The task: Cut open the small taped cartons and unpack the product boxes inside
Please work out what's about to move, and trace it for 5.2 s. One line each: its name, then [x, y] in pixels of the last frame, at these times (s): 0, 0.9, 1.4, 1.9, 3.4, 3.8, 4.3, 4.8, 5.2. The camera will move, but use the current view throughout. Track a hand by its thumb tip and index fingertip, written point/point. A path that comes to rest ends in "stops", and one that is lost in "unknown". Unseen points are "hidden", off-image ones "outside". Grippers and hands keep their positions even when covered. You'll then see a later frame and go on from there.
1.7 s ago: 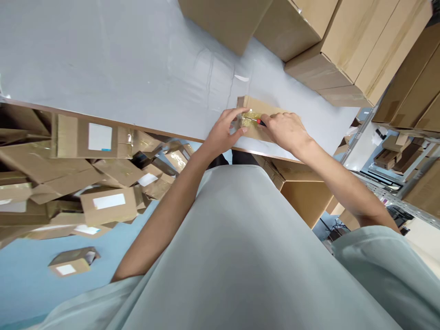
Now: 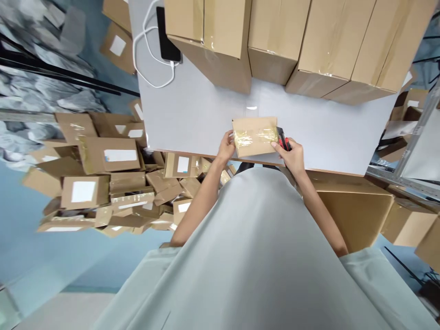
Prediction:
small taped cardboard carton: [255, 136] [271, 138] [269, 138] [272, 139] [279, 148] [280, 147] [279, 145] stops
red and black utility knife: [284, 141] [270, 150] [261, 150] [256, 149] [265, 165] [268, 172] [273, 169] [269, 162] [273, 163]
left hand: [245, 140]/[239, 134] [256, 133]/[255, 125] [255, 131]/[255, 125] [255, 132]/[257, 126] [261, 140]/[263, 137] [262, 138]/[263, 135] [262, 136]/[263, 131] [260, 131]/[262, 128] [261, 131]/[263, 129]
right hand: [271, 140]/[277, 148] [268, 155]/[268, 148] [259, 155]/[261, 145] [256, 158]/[260, 155] [268, 171]/[267, 171] [271, 178]/[269, 176] [273, 172]/[270, 168] [268, 166]/[267, 162] [272, 166]/[268, 166]

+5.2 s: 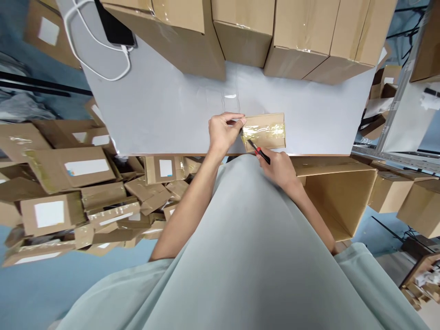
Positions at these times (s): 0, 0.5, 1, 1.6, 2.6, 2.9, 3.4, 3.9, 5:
small taped cardboard carton: [263, 132] [263, 131] [263, 132] [264, 133] [265, 133] [263, 135] [260, 137] [262, 138] [242, 130]
red and black utility knife: [260, 152] [260, 148] [256, 154] [256, 150] [290, 147] [286, 145] [285, 147] [282, 167] [297, 130]
left hand: [244, 120]/[245, 118] [243, 119]/[245, 117] [244, 119]/[246, 116] [245, 121]/[247, 118] [276, 152]/[286, 139] [278, 152]/[286, 140] [281, 154]/[286, 144] [275, 161]/[287, 154] [221, 147]/[214, 108]
right hand: [260, 156]/[256, 156] [258, 151]/[255, 157] [254, 157]/[249, 159] [252, 153]/[249, 156] [288, 148]/[289, 141] [286, 147]/[289, 141] [287, 152]/[287, 151] [283, 170]/[286, 167] [290, 133]/[295, 127]

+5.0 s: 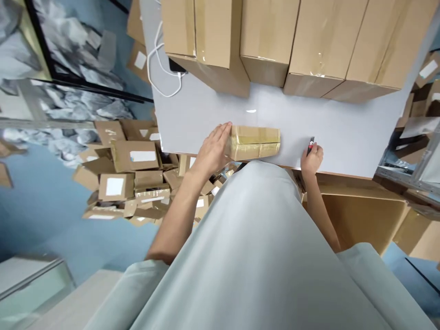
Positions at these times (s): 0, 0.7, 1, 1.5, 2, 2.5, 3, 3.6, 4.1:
small taped cardboard carton: [254, 143] [269, 136] [270, 135] [268, 133] [264, 139] [261, 140] [260, 152] [259, 150] [263, 149]
red and black utility knife: [311, 147] [306, 155] stops
flat pink product box: hidden hidden hidden hidden [266, 139] [266, 139] [274, 148] [271, 148] [270, 147]
white translucent wrapping sheet: hidden hidden hidden [266, 138] [266, 138] [266, 138] [278, 150] [276, 149] [274, 148]
left hand: [234, 156]/[232, 124] [248, 153]/[241, 121] [252, 147]/[258, 133] [258, 145]/[263, 135] [250, 164]/[252, 160] [274, 156]/[276, 148] [279, 154]/[277, 145] [269, 148]/[270, 143] [259, 152]/[262, 147]
right hand: [303, 149]/[310, 143] [287, 140]/[293, 127] [285, 136]/[289, 121] [288, 121]/[289, 123] [290, 123]/[295, 119] [280, 146]/[293, 139] [297, 152]/[292, 157] [295, 150]/[294, 156] [298, 148]/[296, 154]

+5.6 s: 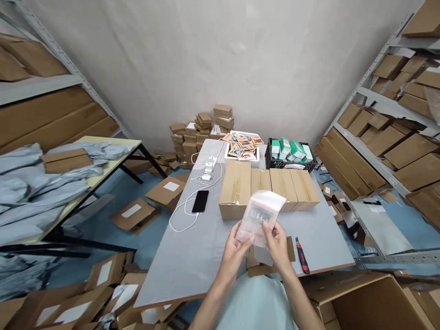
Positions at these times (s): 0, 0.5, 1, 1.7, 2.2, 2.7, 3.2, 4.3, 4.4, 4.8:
flat pink product box: [260, 218] [259, 226] [257, 246] [272, 244] [300, 251] [333, 243] [326, 238] [288, 237] [283, 245] [272, 244]
white translucent wrapping sheet: [261, 216] [262, 225] [262, 241] [273, 257] [279, 249] [280, 239] [279, 247] [277, 256] stops
left hand: [254, 235]/[246, 222] [253, 225]/[251, 227] unknown
right hand: [265, 222]/[260, 225] [257, 243]/[260, 223] [272, 230]/[273, 224] [286, 242]/[277, 232] [311, 248]/[304, 237] [336, 247]/[331, 240] [328, 241]/[325, 247] [298, 242]/[292, 245] [296, 243]/[289, 237] [286, 247]/[281, 235]

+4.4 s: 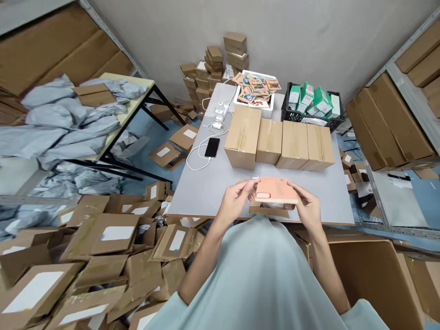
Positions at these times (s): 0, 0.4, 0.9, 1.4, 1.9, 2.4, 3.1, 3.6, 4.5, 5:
flat pink product box: [276, 191] [266, 187] [271, 185] [273, 178] [280, 178] [276, 184] [273, 176] [272, 184] [266, 190] [259, 183]
left hand: [257, 182]/[261, 184] [255, 186]/[255, 176] [258, 181]/[259, 179] [263, 177]/[259, 172] [278, 185]/[281, 183] [268, 176]/[266, 176] [274, 181]/[277, 178] [261, 175]/[261, 177] [259, 187]/[258, 177] [253, 180]/[252, 176]
right hand: [290, 190]/[284, 185] [278, 193]/[277, 182] [285, 188]/[281, 183] [287, 181]/[284, 175] [279, 178]/[274, 184] [284, 176]/[277, 179] [279, 173]/[272, 178] [283, 176]/[275, 177] [276, 181]/[272, 181] [268, 180]/[264, 178]

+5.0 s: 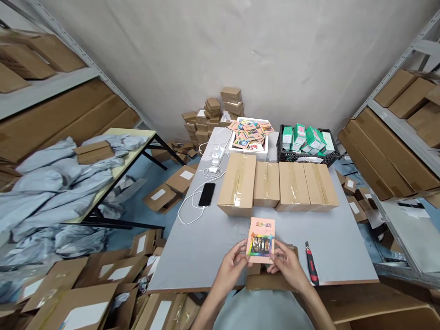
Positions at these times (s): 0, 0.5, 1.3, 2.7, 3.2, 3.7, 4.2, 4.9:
flat pink product box: [261, 240] [253, 160] [251, 140] stops
left hand: [253, 254]/[252, 240] [242, 168]/[241, 161] [243, 254]/[246, 257] unknown
right hand: [270, 253]/[266, 241] [259, 166]/[261, 164] [301, 255]/[295, 258] unknown

